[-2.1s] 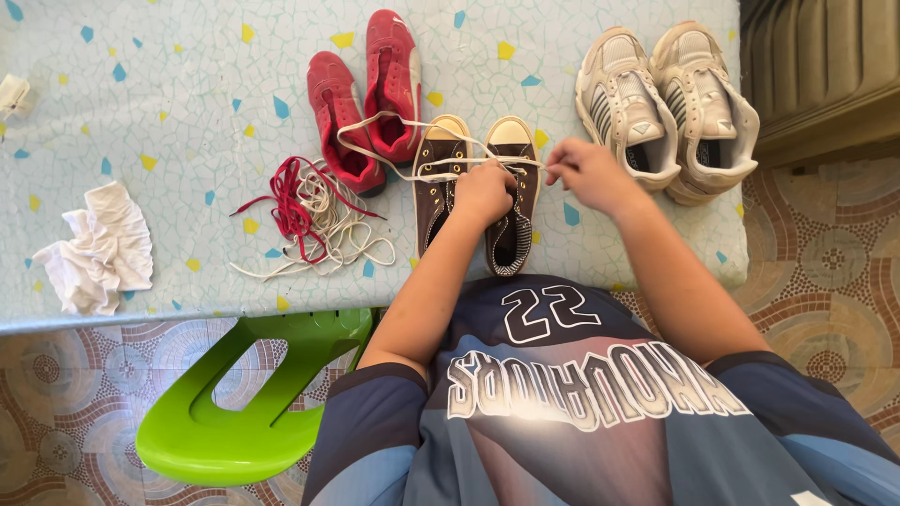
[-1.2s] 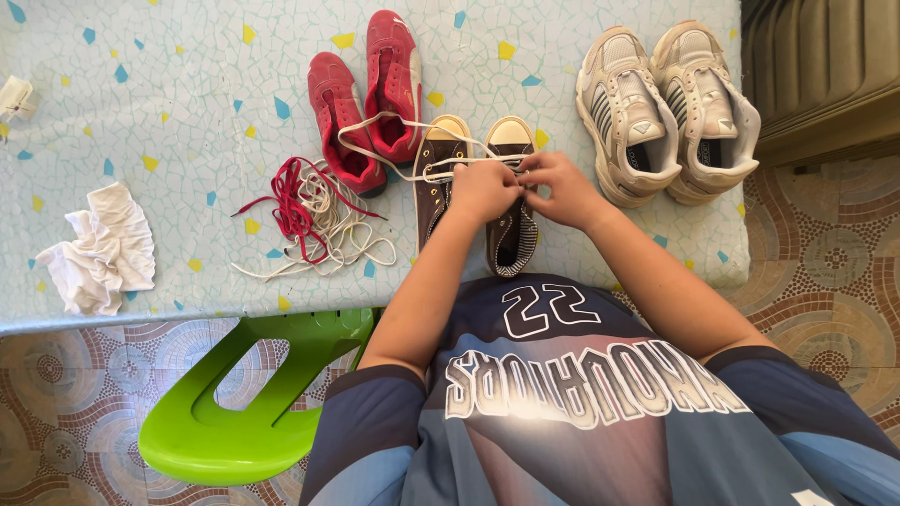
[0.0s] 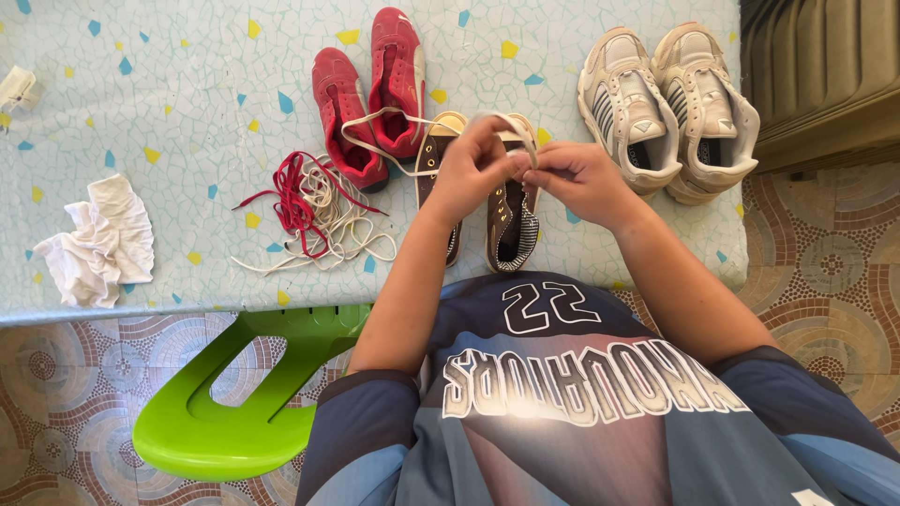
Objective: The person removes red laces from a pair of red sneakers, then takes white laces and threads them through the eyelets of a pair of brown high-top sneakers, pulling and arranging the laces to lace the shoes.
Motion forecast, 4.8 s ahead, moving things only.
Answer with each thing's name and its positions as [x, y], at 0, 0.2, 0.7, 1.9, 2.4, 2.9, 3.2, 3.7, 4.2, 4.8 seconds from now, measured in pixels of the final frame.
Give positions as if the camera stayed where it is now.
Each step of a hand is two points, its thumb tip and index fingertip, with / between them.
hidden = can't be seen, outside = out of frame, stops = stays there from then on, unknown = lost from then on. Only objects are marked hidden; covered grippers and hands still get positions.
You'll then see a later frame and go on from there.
white shoelace: [471, 138] [480, 145] [472, 143] [473, 150] [508, 135] [538, 147] [549, 155] [553, 143] [568, 161] [551, 152]
brown high-top sneaker: [512, 200] [512, 200] [512, 200] [526, 201] [526, 201] [526, 201] [526, 201] [526, 201] [526, 195] [536, 191]
left hand: [523, 163]/[524, 140] [524, 200]/[532, 166] [546, 194]/[544, 184] [536, 152]/[531, 149] [502, 144]/[516, 139] [553, 214]/[562, 192] [536, 198]/[535, 197] [561, 190]/[563, 183] [527, 179]/[520, 183] [636, 182]/[646, 155]
right hand: [529, 178]/[522, 177] [534, 179]/[526, 181] [549, 186]/[527, 165] [535, 168]/[528, 156] [524, 164]/[531, 188] [563, 154]/[558, 188] [616, 123]/[601, 159] [578, 127]/[564, 155] [650, 105]/[621, 126] [601, 138]/[588, 135]

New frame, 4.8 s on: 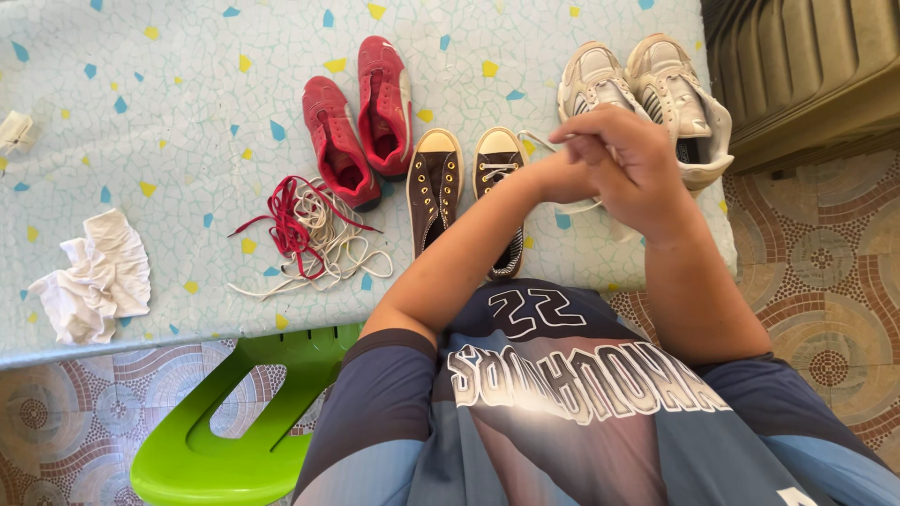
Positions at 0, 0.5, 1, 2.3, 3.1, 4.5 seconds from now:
white shoelace: [534, 157] [530, 170] [502, 181] [519, 148] [520, 160] [519, 164]
brown high-top sneaker: [499, 190] [499, 190] [516, 200] [520, 204] [516, 203] [512, 197]
left hand: [621, 182]/[630, 156] [507, 125]/[512, 142] [481, 165]/[477, 160] [504, 186]/[504, 186] [524, 183]/[530, 187] [498, 186]/[504, 169]
right hand: [577, 141]/[565, 139] [531, 140]/[524, 120] [504, 196]/[513, 184] [515, 195]/[514, 180] [556, 134]/[531, 148] [504, 189]/[506, 198]

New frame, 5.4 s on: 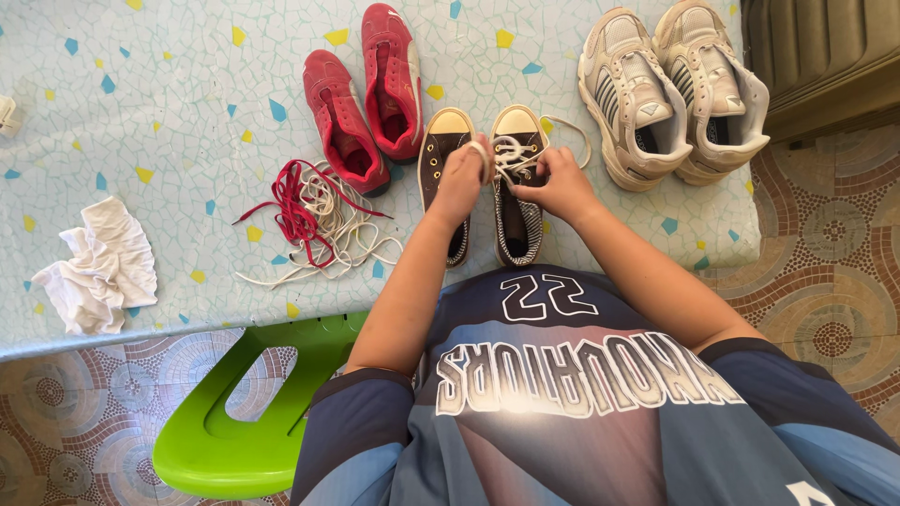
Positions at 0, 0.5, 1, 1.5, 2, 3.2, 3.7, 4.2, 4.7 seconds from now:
white shoelace: [513, 157] [511, 161] [514, 162] [506, 149] [510, 150] [533, 147] [504, 135] [497, 133] [497, 138]
left hand: [481, 141]/[490, 166] [484, 139]/[489, 167] [478, 152]/[479, 153] [507, 178]/[495, 171] [496, 176]/[487, 161] [494, 180]/[481, 183] [444, 121]/[419, 105] [512, 160]/[487, 166] [498, 148]/[498, 160]
right hand: [518, 193]/[544, 175] [503, 190]/[504, 190] [656, 63]/[629, 68] [514, 178]/[514, 171] [533, 161]/[543, 180] [595, 105]/[581, 102] [563, 118]/[584, 93] [512, 163]/[522, 157] [508, 157]/[530, 144]

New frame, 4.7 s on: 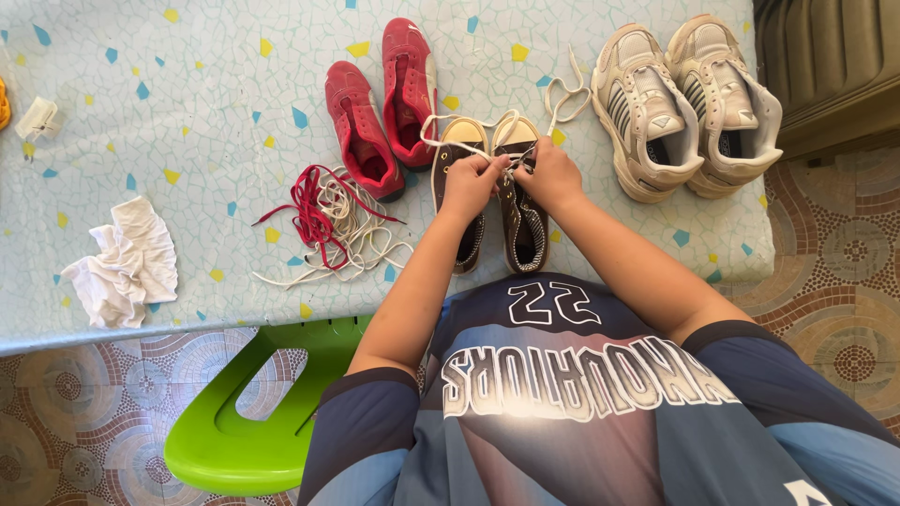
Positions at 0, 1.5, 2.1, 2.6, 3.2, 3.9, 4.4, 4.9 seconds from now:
white shoelace: [506, 148] [512, 169] [504, 163] [503, 163] [500, 163] [498, 162] [518, 176] [526, 162]
left hand: [506, 158]/[507, 169] [472, 130]/[456, 119] [472, 154]/[460, 162] [449, 155]/[433, 148] [522, 205]/[527, 199] [527, 200]/[526, 195] [526, 169]/[527, 167] [550, 196]/[563, 207]
right hand: [516, 167]/[539, 154] [621, 91]/[599, 125] [648, 92]/[623, 119] [669, 86]/[646, 98] [551, 194]/[552, 192] [542, 194]/[540, 191] [538, 184]/[533, 198] [546, 158]/[519, 144]

